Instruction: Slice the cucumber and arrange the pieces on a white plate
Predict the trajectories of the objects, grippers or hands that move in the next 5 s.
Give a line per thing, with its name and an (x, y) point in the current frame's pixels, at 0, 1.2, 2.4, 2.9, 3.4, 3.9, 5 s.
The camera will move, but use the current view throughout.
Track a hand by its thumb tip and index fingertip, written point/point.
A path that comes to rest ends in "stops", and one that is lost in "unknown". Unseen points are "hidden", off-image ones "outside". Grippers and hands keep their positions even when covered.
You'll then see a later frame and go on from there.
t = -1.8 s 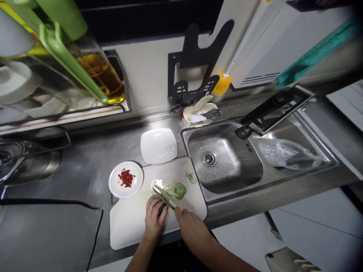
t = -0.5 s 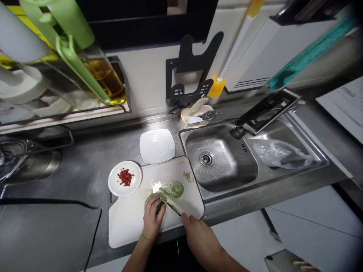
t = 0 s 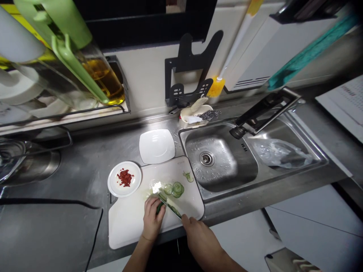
kitchen knife: (173, 206) (166, 199) (164, 193) (164, 206) (181, 214) (193, 212) (179, 208)
dark green cucumber piece: (159, 206) (159, 207) (157, 207) (115, 214) (118, 217) (116, 220) (116, 220)
round cucumber slice: hidden hidden hidden hidden hidden (166, 195) (156, 200)
left hand: (162, 205)/(161, 201) (162, 205)/(162, 201) (158, 207)/(156, 200) (119, 213)/(110, 208) (127, 213)/(114, 206) (163, 199)/(163, 199) (151, 200)/(154, 199)
right hand: (195, 226)/(184, 221) (184, 216)/(176, 213) (178, 206)/(172, 205) (184, 214)/(177, 211) (196, 224)/(187, 218) (204, 222)/(196, 221) (192, 220)/(186, 219)

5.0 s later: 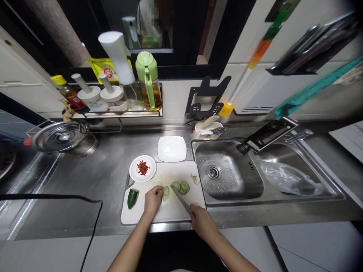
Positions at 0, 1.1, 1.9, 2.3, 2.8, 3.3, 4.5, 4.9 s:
kitchen knife: (184, 202) (175, 202) (178, 209) (180, 210) (185, 215) (185, 215) (184, 213) (184, 211)
round cucumber slice: (166, 191) (165, 191) (168, 195) (169, 195) (169, 195) (154, 186) stops
round cucumber slice: hidden hidden hidden hidden hidden (176, 185) (177, 186) (168, 192)
left hand: (162, 190)/(164, 190) (162, 193)/(163, 187) (162, 192)/(163, 188) (163, 194)/(165, 191) (165, 195)/(167, 195) (149, 185)/(150, 187) (172, 188)/(173, 186) (163, 194)/(165, 192)
right hand: (194, 213)/(189, 213) (190, 218)/(181, 209) (193, 226)/(184, 213) (195, 232)/(186, 216) (208, 242)/(195, 229) (207, 241)/(195, 226) (207, 239)/(195, 225) (203, 230)/(195, 220)

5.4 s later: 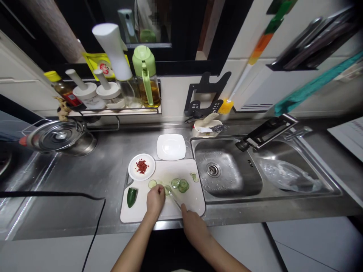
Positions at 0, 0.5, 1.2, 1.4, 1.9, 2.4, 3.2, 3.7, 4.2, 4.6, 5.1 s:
kitchen knife: (177, 200) (176, 200) (176, 198) (177, 200) (181, 206) (182, 206) (182, 206) (183, 206) (180, 203) (179, 201) (178, 201)
round cucumber slice: (167, 190) (167, 190) (167, 190) (167, 191) (168, 190) (155, 184) stops
round cucumber slice: hidden hidden hidden hidden hidden (176, 183) (176, 183) (176, 185) (169, 191) stops
left hand: (162, 189)/(164, 190) (161, 189)/(164, 190) (161, 188)/(164, 190) (161, 189)/(164, 190) (166, 187)/(166, 186) (151, 183)/(152, 184) (171, 183)/(171, 179) (171, 185)/(173, 186) (165, 189)/(166, 190) stops
right hand: (191, 218)/(183, 206) (190, 216)/(182, 206) (189, 217)/(181, 205) (191, 219)/(182, 206) (200, 230)/(189, 213) stops

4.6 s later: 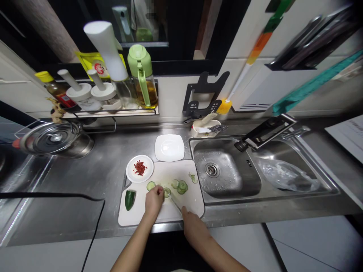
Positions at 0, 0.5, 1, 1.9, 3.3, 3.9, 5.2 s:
round cucumber slice: (167, 193) (167, 193) (167, 192) (153, 186) stops
round cucumber slice: hidden hidden hidden (175, 184) (178, 184) (178, 185) (166, 193)
left hand: (161, 191)/(163, 192) (161, 191)/(163, 191) (162, 191)/(163, 191) (147, 186)/(149, 186) (175, 183)/(179, 183) (178, 186)/(181, 181) (161, 193)/(163, 192)
right hand: (192, 221)/(184, 209) (190, 219)/(182, 210) (189, 220)/(181, 208) (200, 232)/(189, 214) (200, 231)/(189, 214) (200, 231)/(189, 215) (199, 226)/(191, 217)

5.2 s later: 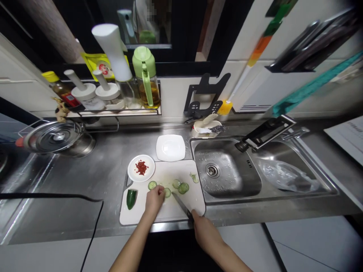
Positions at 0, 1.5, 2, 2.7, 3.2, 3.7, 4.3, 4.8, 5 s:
round cucumber slice: (167, 193) (167, 192) (153, 186) stops
round cucumber slice: (176, 184) (176, 184) (176, 184) (176, 184) (178, 186) (174, 184) (169, 190) stops
left hand: (162, 192)/(164, 191) (162, 191)/(164, 192) (148, 185)/(150, 184) (172, 183)/(182, 179) (176, 183)/(182, 184) (170, 185)/(171, 186) (164, 189)/(165, 192) (165, 188)/(166, 191) (166, 187)/(167, 190)

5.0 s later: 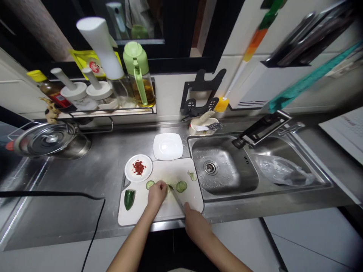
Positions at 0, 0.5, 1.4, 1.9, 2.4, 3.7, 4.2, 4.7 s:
round cucumber slice: (168, 188) (167, 188) (167, 187) (167, 188) (153, 184) stops
round cucumber slice: (181, 187) (181, 187) (181, 187) (181, 187) (181, 187) (183, 187) (173, 183) (167, 187)
left hand: (165, 186)/(166, 189) (161, 187)/(163, 191) (161, 187)/(163, 190) (161, 187)/(164, 189) (148, 185)/(149, 185) (180, 186)/(181, 184) (168, 183)/(170, 184) (162, 187)/(164, 189)
right hand: (194, 219)/(186, 205) (192, 217)/(184, 203) (190, 212)/(182, 203) (192, 215)/(184, 203) (199, 222)/(188, 207) (196, 220)/(188, 211) (198, 222)/(188, 209) (193, 217)/(184, 204)

